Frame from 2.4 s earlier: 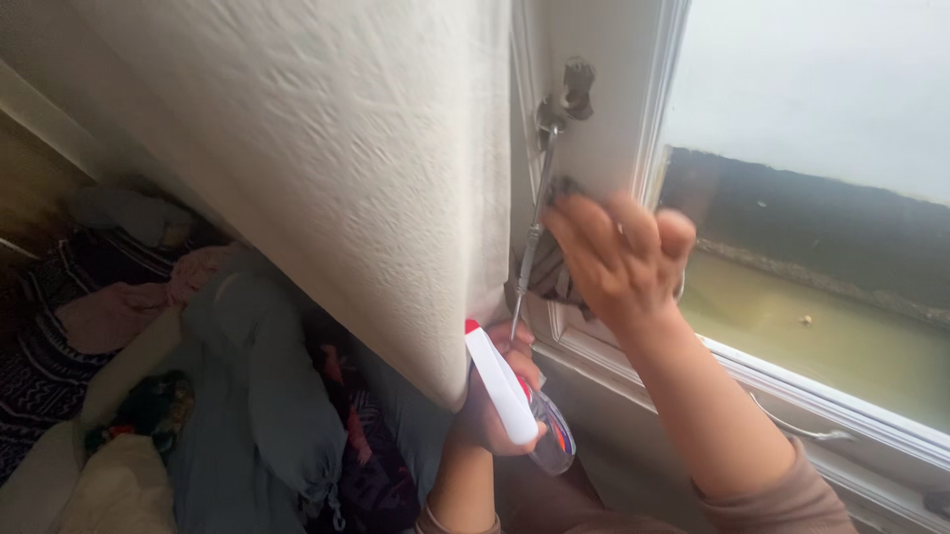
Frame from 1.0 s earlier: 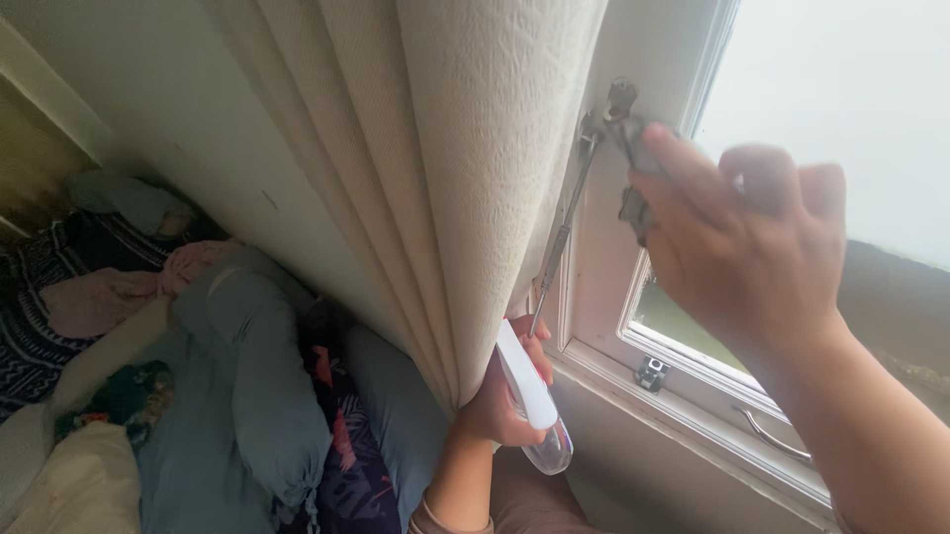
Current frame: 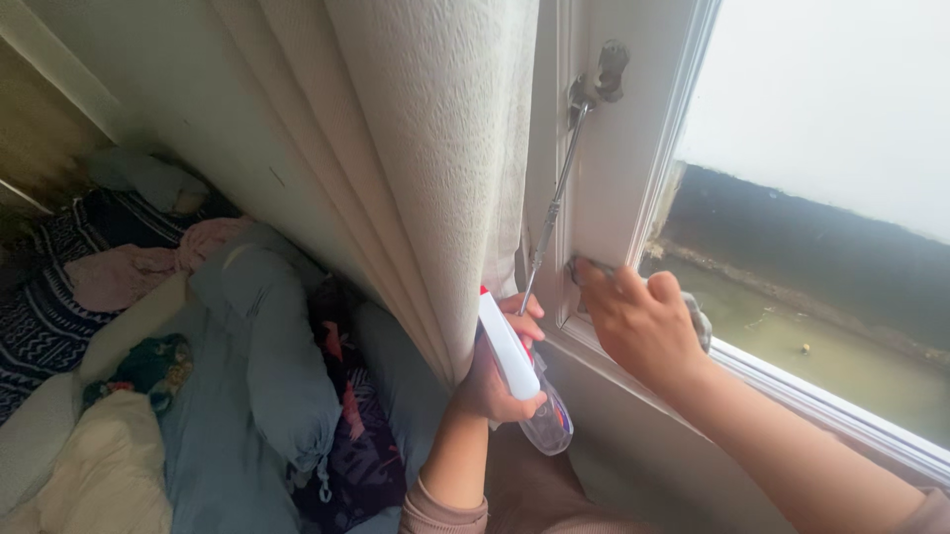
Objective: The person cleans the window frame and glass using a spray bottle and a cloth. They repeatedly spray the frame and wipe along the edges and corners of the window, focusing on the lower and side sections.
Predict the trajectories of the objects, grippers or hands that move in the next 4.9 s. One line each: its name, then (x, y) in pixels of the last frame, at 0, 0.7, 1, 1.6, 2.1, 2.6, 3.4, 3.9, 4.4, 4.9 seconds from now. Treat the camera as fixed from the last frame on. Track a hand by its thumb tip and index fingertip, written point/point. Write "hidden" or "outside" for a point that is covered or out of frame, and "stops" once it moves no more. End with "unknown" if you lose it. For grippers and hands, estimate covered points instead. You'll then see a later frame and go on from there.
clear spray bottle with white and red trigger: (528, 383) (525, 385) (525, 376) (520, 380) (525, 377) (516, 370) (513, 380) (523, 390) (564, 401) (518, 393)
grey striped cloth: (631, 297) (560, 279) (561, 306) (541, 282) (554, 258) (551, 302) (630, 401) (602, 407) (589, 338) (586, 341)
metal window stay hook: (554, 212) (546, 196) (541, 195) (537, 196) (538, 200) (532, 196) (480, 208) (525, 223) (556, 216) (592, 208)
cream curtain: (408, 148) (403, 151) (396, 149) (384, 146) (394, 151) (364, 128) (327, 193) (306, 173) (391, 168) (339, 129)
left hand: (541, 398)/(535, 337) (539, 399)/(530, 335) (539, 392)/(528, 326) (534, 397)/(523, 333) (534, 389)/(524, 324) (526, 383)/(520, 320) (540, 399)/(523, 351) (546, 418)/(544, 356) (575, 390)/(573, 331) (539, 411)/(534, 367)
right hand: (605, 303)/(595, 288) (574, 298)/(559, 266) (579, 315)/(563, 281) (555, 315)/(537, 283) (555, 293)/(547, 258) (555, 339)/(551, 306) (638, 429)/(633, 394) (618, 411)/(602, 375) (565, 330)/(555, 291) (593, 317)/(584, 312)

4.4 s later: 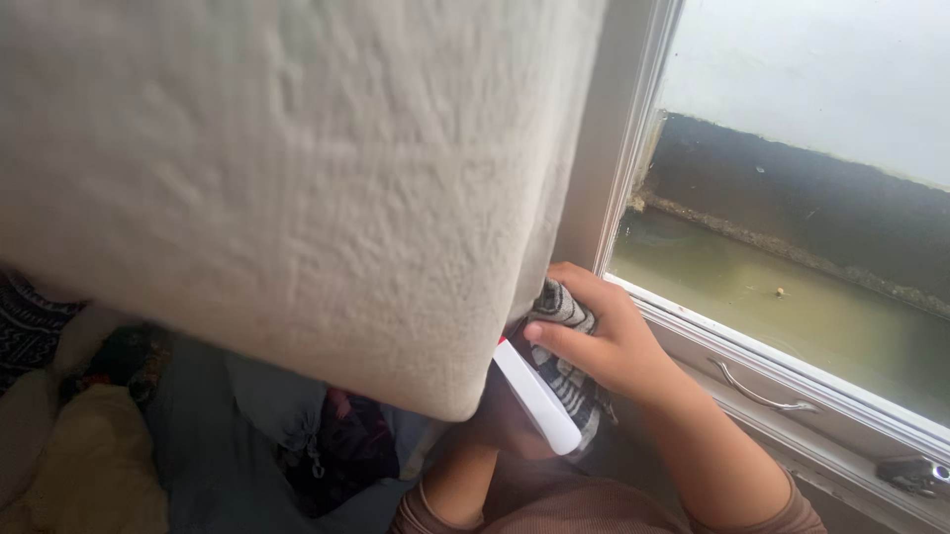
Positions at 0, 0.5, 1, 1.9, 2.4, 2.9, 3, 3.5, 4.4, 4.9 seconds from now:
clear spray bottle with white and red trigger: (546, 403) (502, 395) (498, 379) (551, 378) (497, 380) (513, 384) (519, 373) (540, 380) (540, 398) (520, 397)
grey striped cloth: (566, 338) (563, 341) (536, 303) (553, 276) (533, 320) (595, 316) (616, 287) (535, 237) (542, 175) (512, 199)
metal window stay hook: (526, 204) (555, 197) (514, 199) (530, 192) (518, 194) (501, 214) (502, 208) (510, 212) (505, 204) (493, 205)
cream curtain: (334, 178) (275, 140) (271, 152) (362, 141) (281, 145) (323, 133) (340, 131) (380, 143) (364, 143) (342, 147)
left hand: (556, 391)/(551, 329) (526, 410)/(517, 367) (511, 389)/(509, 335) (570, 407)/(556, 319) (510, 390)/(506, 340) (529, 396)/(533, 347) (536, 395)/(538, 346) (552, 389)/(539, 337) (546, 410)/(537, 354) (524, 405)/(518, 351)
right hand: (539, 333)/(527, 289) (567, 316)/(560, 308) (533, 299)/(536, 283) (544, 279)/(539, 249) (523, 298)/(521, 284) (588, 293)/(597, 262) (597, 272)/(618, 247) (521, 195)/(506, 170) (542, 131)/(550, 87) (530, 211)/(513, 157)

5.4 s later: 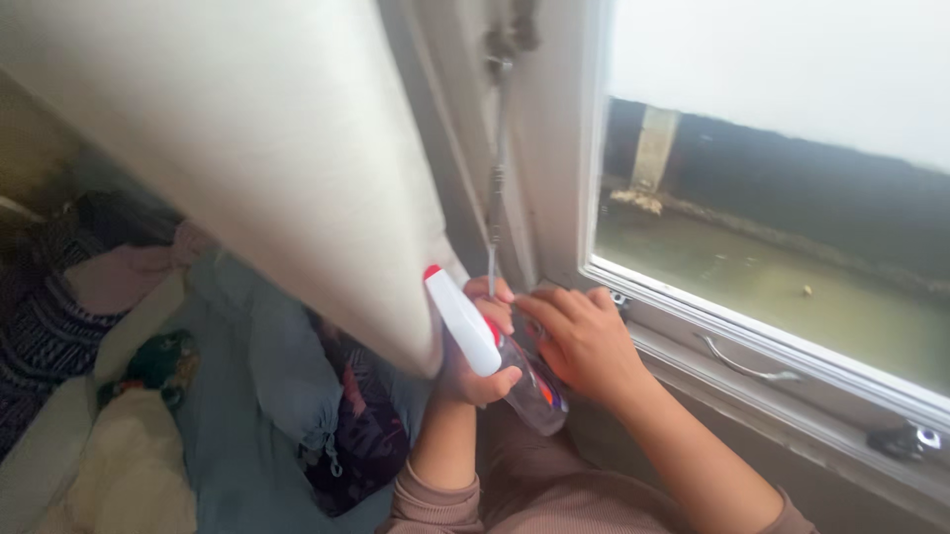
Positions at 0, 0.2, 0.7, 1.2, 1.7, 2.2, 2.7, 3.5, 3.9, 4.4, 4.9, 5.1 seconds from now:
clear spray bottle with white and red trigger: (502, 360) (497, 353) (536, 349) (546, 387) (558, 387) (591, 433) (577, 422) (589, 423) (607, 479) outside outside outside
grey striped cloth: (536, 320) (594, 388) (737, 489) (752, 428) (700, 423) (751, 444) (660, 407) (820, 512) outside outside outside outside
metal window stay hook: (496, 190) (472, 204) stops
cream curtain: (267, 141) (301, 157) (462, 241) (520, 289) (471, 265) (477, 220) (494, 228) (518, 245) (829, 445) stops
left hand: (515, 376)/(505, 330) (520, 365)/(508, 328) (549, 359)/(551, 317) (562, 399)/(559, 369) (576, 407)/(573, 380) (607, 436)/(600, 418) (589, 434)/(586, 414) (603, 449)/(599, 426) (609, 503)/(635, 479) outside outside outside
right hand: (545, 334)/(526, 299) (586, 389)/(581, 350) (736, 480)/(763, 463) (746, 444)/(746, 409) (625, 375)/(615, 343) (745, 466)/(742, 429) (653, 418)/(658, 387) (854, 496)/(874, 480) outside outside outside outside

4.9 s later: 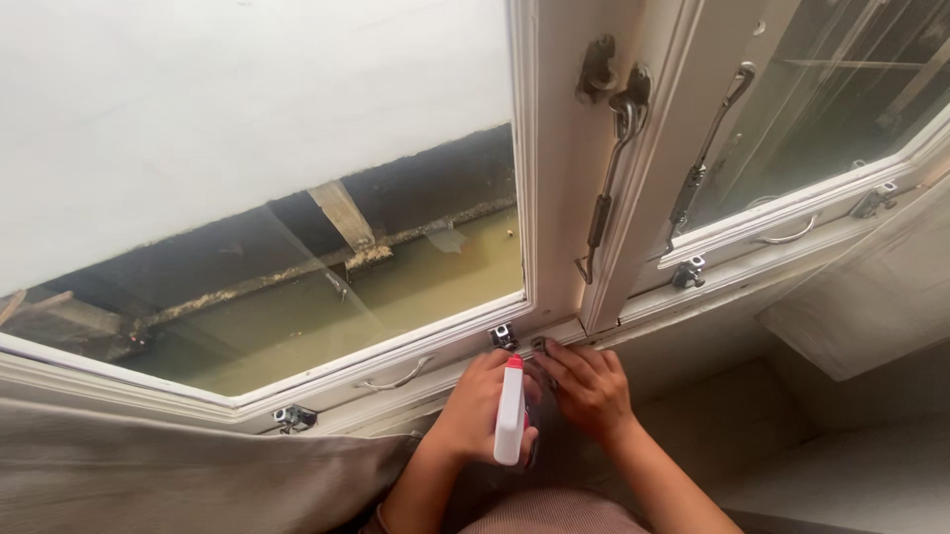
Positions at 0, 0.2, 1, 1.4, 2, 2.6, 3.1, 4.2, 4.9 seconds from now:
clear spray bottle with white and red trigger: (514, 415) (511, 416) (555, 411) (581, 379) (547, 428) (526, 430) (527, 421) (451, 441) (436, 450)
grey striped cloth: (546, 362) (590, 344) (605, 352) (627, 369) (582, 365) (621, 372) (595, 322) (545, 376) (520, 385)
metal window stay hook: (603, 208) (603, 208) (603, 208) (627, 212) (613, 237) (611, 222) stops
left hand: (532, 438)/(528, 402) (534, 435)/(527, 399) (580, 436)/(602, 346) (602, 401)/(629, 336) (566, 458)/(569, 411) (547, 445)/(558, 404) (545, 438)/(545, 404) (455, 460)/(457, 418) (436, 458)/(442, 419)
right hand: (560, 370)/(544, 348) (604, 355)/(585, 339) (610, 355)/(602, 341) (643, 350)/(642, 335) (577, 345)/(570, 315) (624, 344)/(632, 316) (583, 320)/(593, 303) (556, 361)/(545, 334) (533, 365)/(533, 342)

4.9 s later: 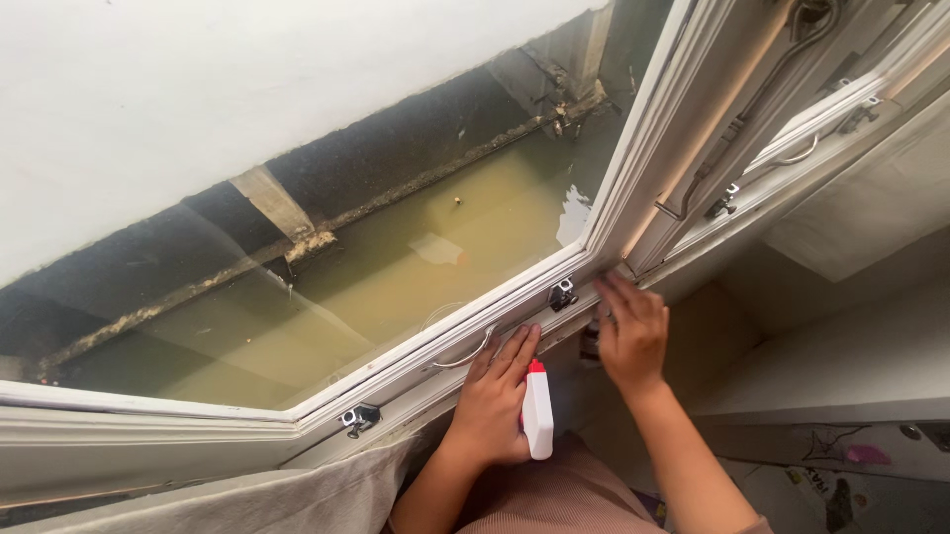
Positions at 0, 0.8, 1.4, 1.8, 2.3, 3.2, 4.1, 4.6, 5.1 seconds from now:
clear spray bottle with white and red trigger: (537, 412) (539, 412) (543, 409) (544, 408) (545, 409) (541, 417) (553, 399) (573, 378) (580, 368)
grey striped cloth: (595, 329) (596, 301) (597, 297) (603, 273) (581, 329) (580, 348) (594, 334) (580, 320) (609, 305)
left hand: (542, 419)/(532, 381) (545, 420)/(537, 376) (548, 413)/(538, 380) (548, 411)/(540, 374) (548, 417)/(539, 376) (542, 419)/(531, 380) (565, 407)/(547, 363) (589, 376)/(563, 351) (598, 366)/(581, 346)
right hand: (602, 308)/(599, 284) (612, 274)/(613, 250) (611, 275)/(606, 251) (617, 253)/(619, 228) (589, 308)/(578, 283) (594, 314)/(585, 292) (596, 329)/(578, 308) (586, 314)/(560, 298) (613, 297)/(593, 276)

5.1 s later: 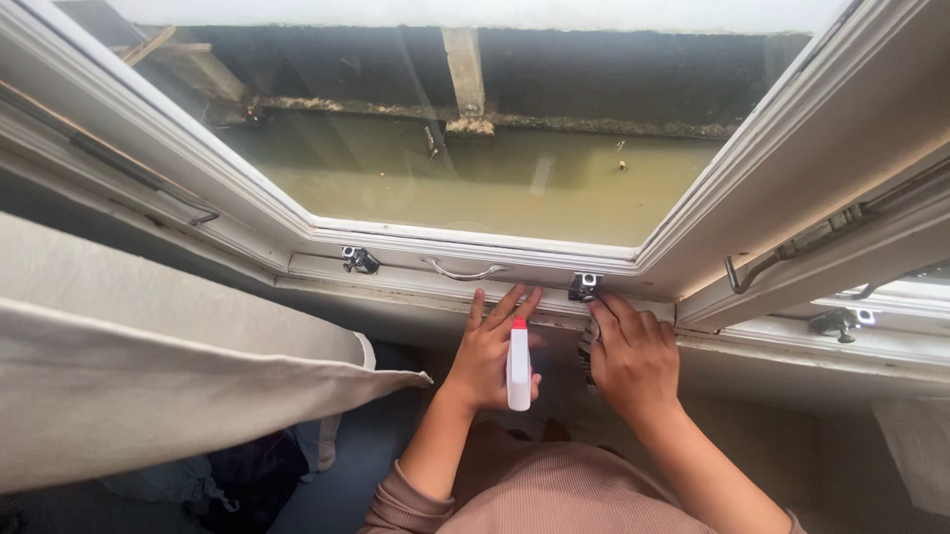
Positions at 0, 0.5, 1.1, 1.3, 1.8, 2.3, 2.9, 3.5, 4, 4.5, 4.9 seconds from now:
clear spray bottle with white and red trigger: (521, 366) (522, 368) (514, 368) (515, 366) (471, 381) (372, 354) (327, 348) (311, 345) (331, 350) (397, 351) (429, 339)
grey striped cloth: (589, 338) (596, 329) (647, 349) (645, 356) (519, 343) (426, 312) (447, 275) (440, 266) (496, 304) (584, 347) (567, 347)
left hand: (536, 378)/(538, 351) (539, 380)/(539, 354) (531, 380)/(534, 334) (530, 382)/(531, 341) (486, 395)/(492, 363) (388, 373)/(398, 341) (343, 370)/(375, 305) (317, 362)/(330, 344) (332, 363)/(358, 339) (408, 363)/(418, 329) (441, 349)/(451, 313)
right hand: (601, 335)/(595, 302) (605, 320)/(590, 290) (568, 313)/(559, 291) (566, 316)/(568, 313) (529, 316)/(529, 292) (429, 321)/(419, 295) (444, 280)/(431, 273) (438, 270)/(425, 262) (505, 285)/(498, 277) (593, 322)/(594, 303) (578, 324)/(582, 303)

